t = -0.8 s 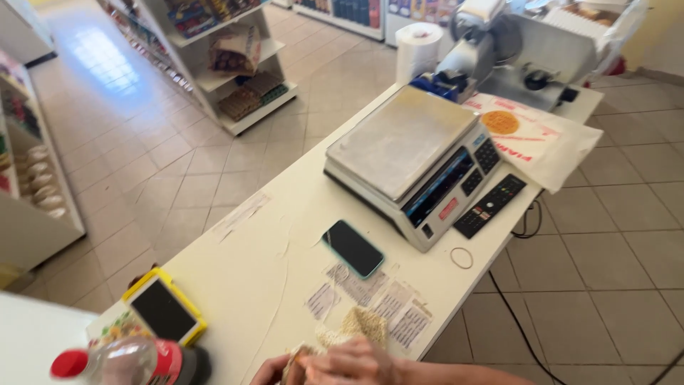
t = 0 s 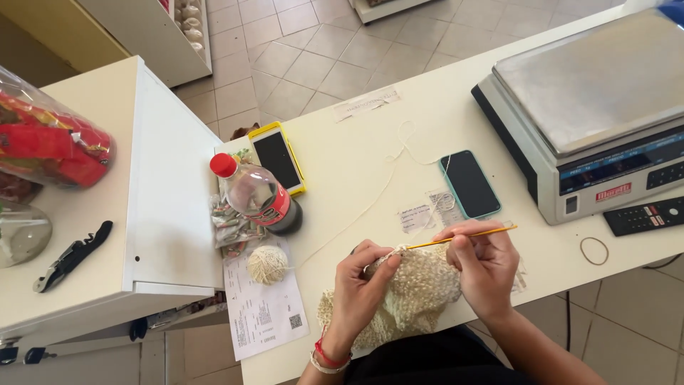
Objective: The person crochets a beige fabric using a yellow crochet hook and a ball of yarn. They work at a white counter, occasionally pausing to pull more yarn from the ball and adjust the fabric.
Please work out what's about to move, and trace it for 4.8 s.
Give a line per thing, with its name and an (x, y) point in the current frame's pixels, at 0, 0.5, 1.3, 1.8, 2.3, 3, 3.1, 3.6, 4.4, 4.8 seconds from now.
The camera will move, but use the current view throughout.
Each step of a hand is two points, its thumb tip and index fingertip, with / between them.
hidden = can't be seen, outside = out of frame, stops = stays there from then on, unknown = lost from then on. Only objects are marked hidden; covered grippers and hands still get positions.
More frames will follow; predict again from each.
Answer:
beige crocheted fabric: (411, 291) (403, 296) (414, 298) (412, 297) (403, 307) (437, 290) (461, 307) (431, 278) (415, 270) (415, 272)
yellow crochet hook: (460, 236) (440, 266) (446, 232) (429, 234) (425, 243) (378, 234) (394, 260) (402, 204) (406, 201) (409, 206)
left hand: (399, 258)/(403, 257) (396, 254)/(394, 246) (401, 274)/(403, 284) (403, 262)/(396, 259) (386, 258)/(388, 263) (332, 268)/(335, 272) (333, 280)/(337, 288) (370, 214)/(375, 230) (373, 228)/(376, 229) (373, 230)/(375, 231)
right hand: (459, 238)/(455, 237) (429, 267)/(430, 260) (451, 225)/(445, 231) (435, 230)/(431, 236) (409, 284)/(439, 287) (538, 274)/(537, 258) (570, 293)/(565, 274) (433, 215)/(435, 205) (396, 200)/(397, 202) (395, 209)/(400, 210)

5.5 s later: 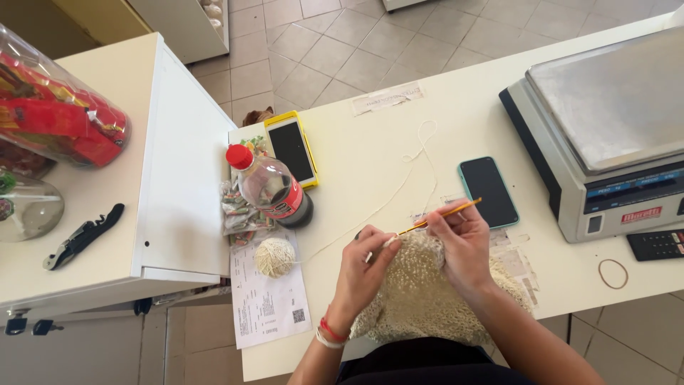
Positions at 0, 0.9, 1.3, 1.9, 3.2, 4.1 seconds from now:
beige crocheted fabric: (422, 294) (439, 311) (438, 306) (418, 310) (435, 311) (417, 306)
yellow crochet hook: (440, 216) (480, 227) (469, 229) (460, 297) (464, 246) (438, 229)
left hand: (400, 242)/(404, 240) (413, 270)/(422, 274) (409, 263)/(410, 262) (401, 261)/(403, 259) (412, 272)/(418, 275) (387, 255)/(389, 253)
right hand: (431, 211)/(440, 213) (479, 226)/(478, 224) (468, 225)/(467, 232) (431, 286)/(443, 284) (454, 251)/(458, 245) (423, 231)/(431, 234)

